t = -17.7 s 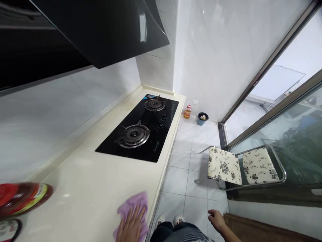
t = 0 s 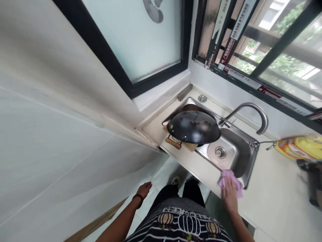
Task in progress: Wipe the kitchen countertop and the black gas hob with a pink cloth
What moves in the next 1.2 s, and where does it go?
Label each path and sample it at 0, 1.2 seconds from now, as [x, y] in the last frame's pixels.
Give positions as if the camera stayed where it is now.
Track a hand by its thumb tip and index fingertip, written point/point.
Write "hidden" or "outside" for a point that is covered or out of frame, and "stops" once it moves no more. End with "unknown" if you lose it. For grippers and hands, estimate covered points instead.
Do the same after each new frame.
pink cloth: [230, 182] [232, 162]
left hand: [154, 182]/[154, 185] [237, 123]/[234, 117]
right hand: [224, 188]/[224, 178] [240, 157]/[230, 155]

